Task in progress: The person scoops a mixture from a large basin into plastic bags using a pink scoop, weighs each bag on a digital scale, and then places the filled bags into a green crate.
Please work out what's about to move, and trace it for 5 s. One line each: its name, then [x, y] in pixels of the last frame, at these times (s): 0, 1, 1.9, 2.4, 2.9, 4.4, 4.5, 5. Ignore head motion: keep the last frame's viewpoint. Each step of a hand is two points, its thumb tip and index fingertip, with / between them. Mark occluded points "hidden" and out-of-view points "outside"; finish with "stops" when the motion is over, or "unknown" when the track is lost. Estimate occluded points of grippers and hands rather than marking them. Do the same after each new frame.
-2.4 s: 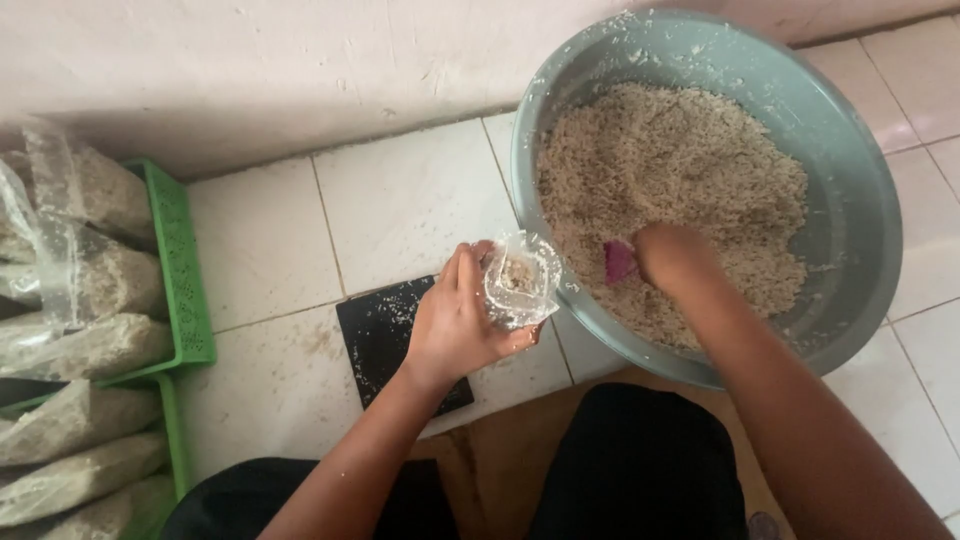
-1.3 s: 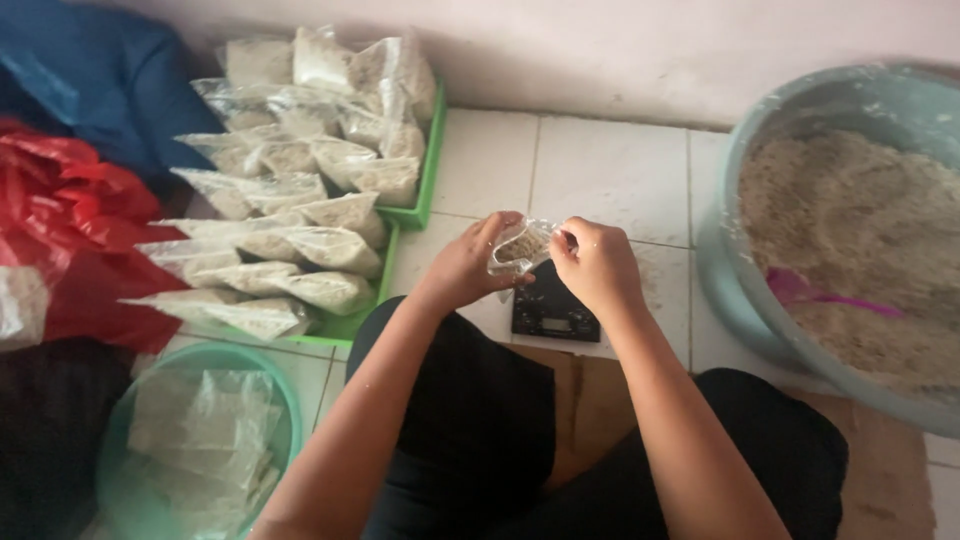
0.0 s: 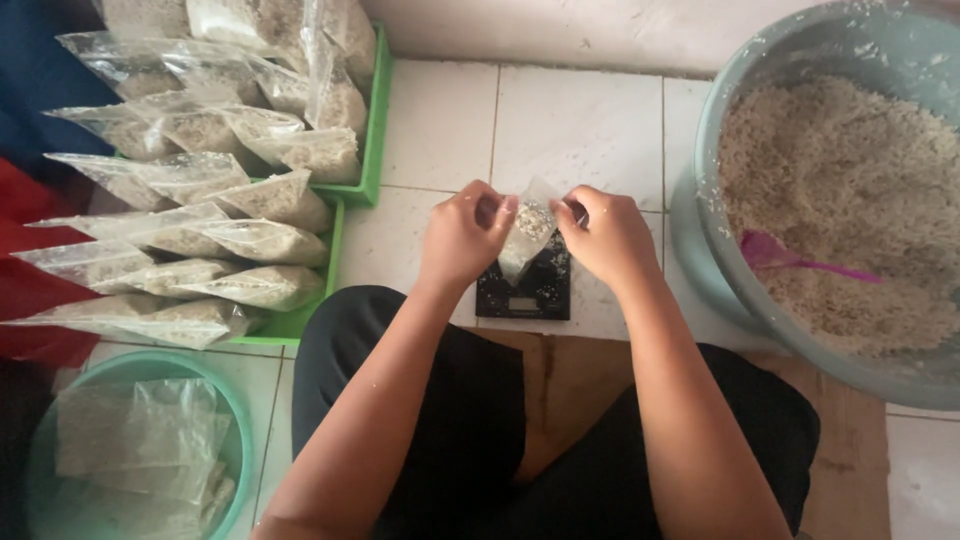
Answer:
pink plastic scoop: [795, 258] [795, 258] [795, 258] [777, 249] [774, 256] [628, 190] [614, 199] [598, 195]
left hand: [516, 205]/[503, 211] [466, 182]/[482, 208] [452, 187]/[455, 198] [453, 190]/[457, 202] [453, 187]/[461, 201] [529, 207]/[516, 149] [532, 211]/[518, 151] [534, 216]/[520, 153]
right hand: [556, 212]/[562, 215] [571, 200]/[584, 208] [850, 248]/[864, 242] [812, 274]/[803, 289] [797, 266]/[785, 275] [697, 207]/[722, 238] [681, 211]/[704, 243] [584, 210]/[586, 231]

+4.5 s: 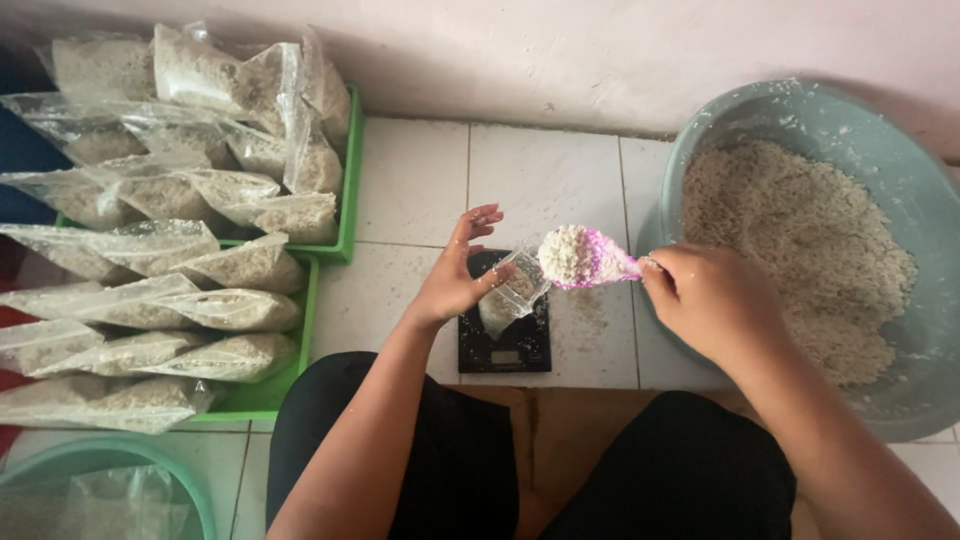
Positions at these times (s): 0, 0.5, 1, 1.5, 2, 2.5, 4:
pink plastic scoop: [597, 260] [586, 259] [572, 258] [598, 276] [589, 277] [819, 227] [785, 263]
left hand: [514, 267]/[497, 209] [515, 271]/[498, 210] [517, 269]/[500, 212] [471, 234]/[478, 208] [465, 231]/[476, 207] [452, 224]/[462, 202] [466, 241]/[470, 210]
right hand: [654, 267]/[678, 297] [563, 265]/[566, 285] [631, 268]/[643, 298] [651, 284]/[687, 321] [650, 288]/[683, 319] [858, 250]/[857, 265] [829, 284]/[817, 300]

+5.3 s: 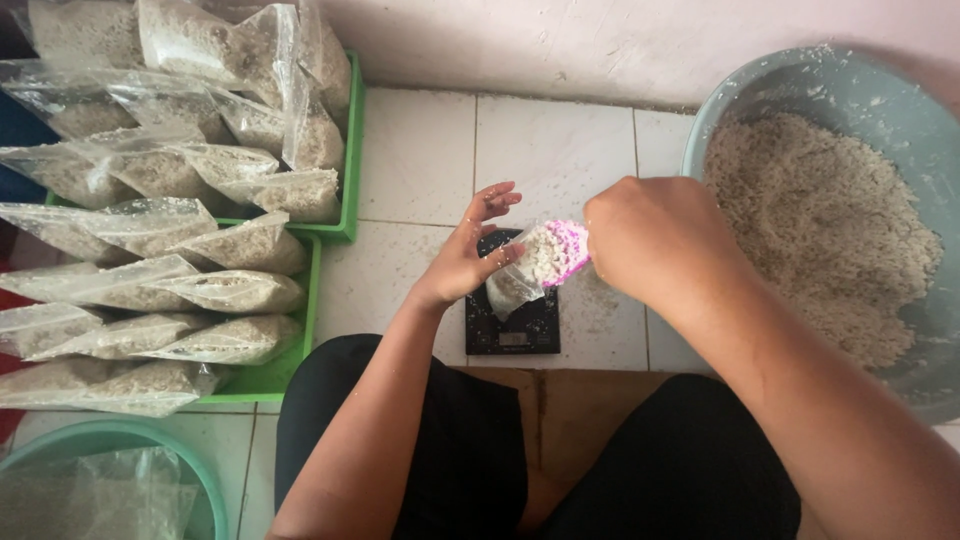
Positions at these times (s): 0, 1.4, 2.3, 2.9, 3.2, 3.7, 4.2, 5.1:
pink plastic scoop: [562, 252] [595, 252] [531, 256] [558, 255] [578, 254] [584, 250] [630, 244] [904, 219]
left hand: [524, 251]/[511, 185] [511, 235]/[510, 188] [518, 251]/[513, 234] [517, 249]/[510, 231] [513, 237]/[511, 227] [491, 217]/[493, 219] [481, 219]/[482, 219] [454, 206]/[464, 216]
right hand: [617, 219]/[633, 260] [659, 252]/[689, 289] [559, 262]/[572, 283] [605, 258]/[619, 287] [641, 266]/[657, 288] [650, 268]/[654, 281] [686, 269]/[685, 270] [949, 296]/[939, 274]

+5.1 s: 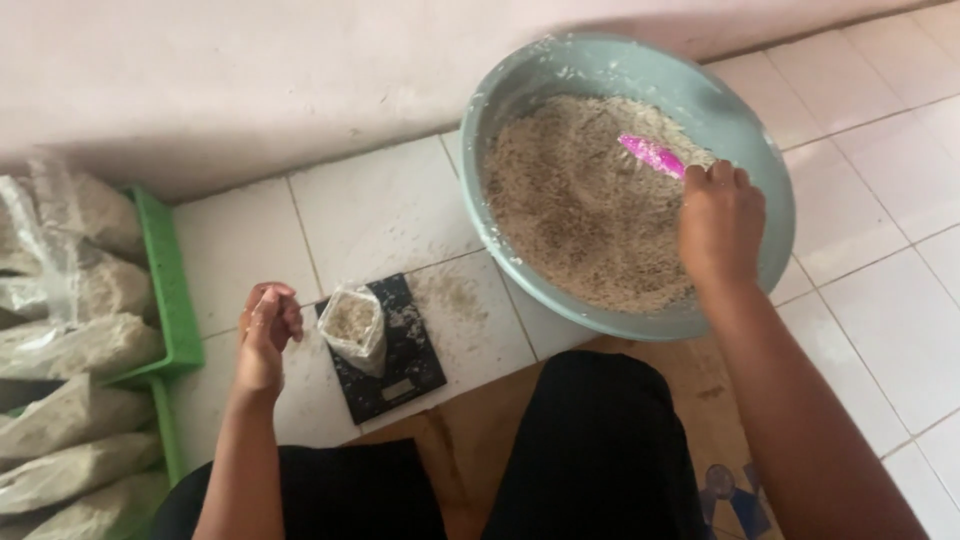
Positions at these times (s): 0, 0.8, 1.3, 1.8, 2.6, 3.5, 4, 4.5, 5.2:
pink plastic scoop: [655, 156] [382, 280] [343, 314] [337, 322] [357, 312] [389, 295] [411, 268] [636, 181] [654, 152]
left hand: [273, 294]/[290, 298] [308, 305]/[304, 300] [335, 318]/[327, 302] [335, 316]/[332, 301] [333, 316]/[329, 299] [318, 307]/[318, 306] [288, 294]/[296, 298] [252, 289]/[278, 299] [263, 297]/[282, 299]
right hand: [714, 205]/[699, 191] [433, 271]/[457, 288] [382, 290]/[401, 318] [371, 298]/[374, 329] [404, 296]/[425, 311] [447, 285]/[452, 285] [466, 275]/[467, 266] [698, 206]/[683, 201] [704, 187]/[708, 188]

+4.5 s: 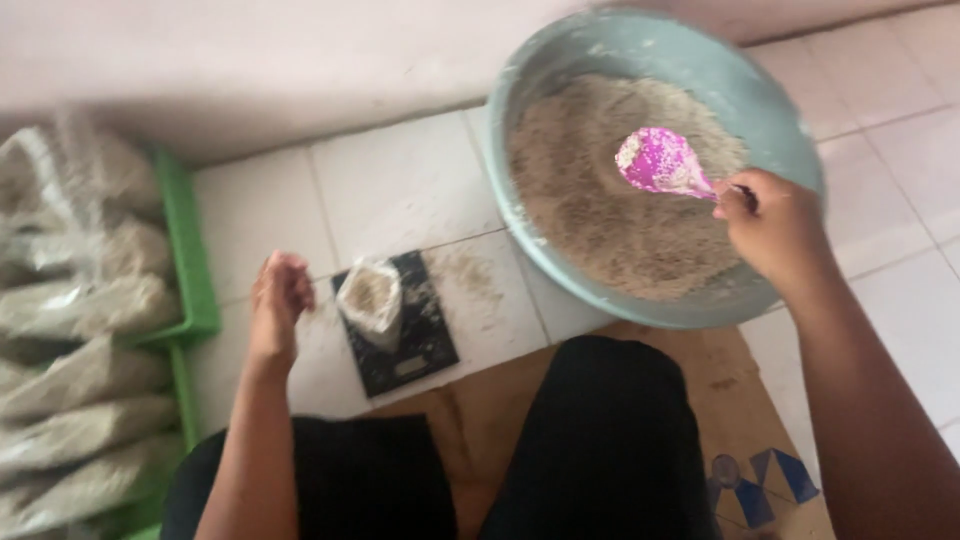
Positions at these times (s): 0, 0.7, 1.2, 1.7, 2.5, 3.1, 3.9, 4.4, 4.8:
clear plastic bag of grain mixture: [370, 303] [370, 303] [370, 303] [361, 324] [362, 317] stops
pink plastic scoop: [667, 165] [689, 136] [462, 239] [425, 256] [369, 283] [400, 269] [409, 257] [405, 244] [399, 259]
left hand: [276, 257]/[300, 269] [287, 266]/[305, 269] [331, 280]/[332, 270] [360, 293]/[351, 274] [359, 292]/[349, 274] [331, 272]/[341, 270] [284, 254]/[308, 268] stops
right hand: [731, 193]/[715, 188] [739, 174]/[743, 175] [519, 236]/[514, 236] [389, 281]/[394, 299] [418, 258]/[433, 287] [451, 260]/[457, 266] [466, 259]/[463, 255] [465, 245]/[461, 241] [456, 260]/[450, 253]

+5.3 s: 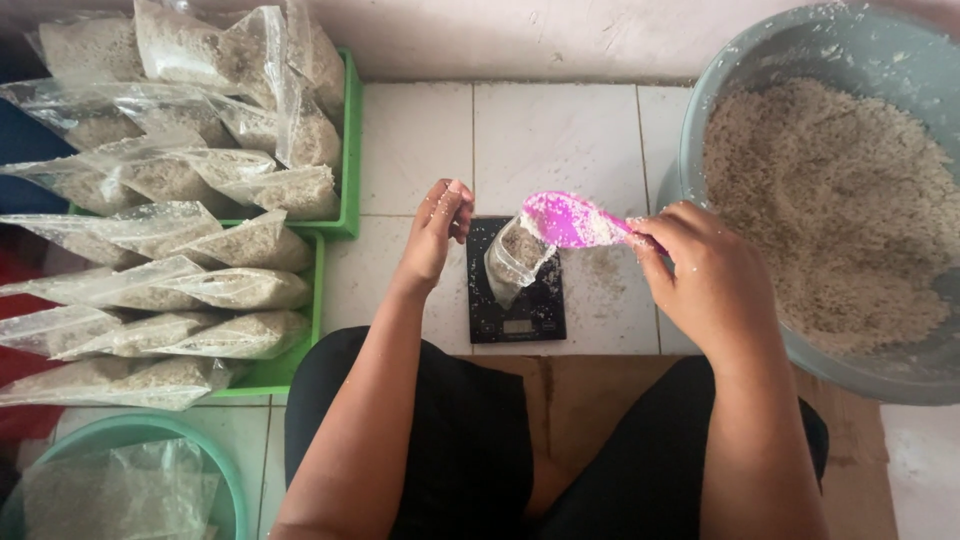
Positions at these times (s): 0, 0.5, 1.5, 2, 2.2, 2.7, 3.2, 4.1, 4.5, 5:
left hand: [458, 186]/[470, 204] [453, 182]/[469, 202] [457, 185]/[468, 208] [458, 187]/[470, 210] [458, 187]/[470, 210] [469, 193]/[469, 208] [534, 232]/[504, 184] [530, 226]/[505, 184] [531, 227]/[507, 185] [521, 218]/[504, 185]

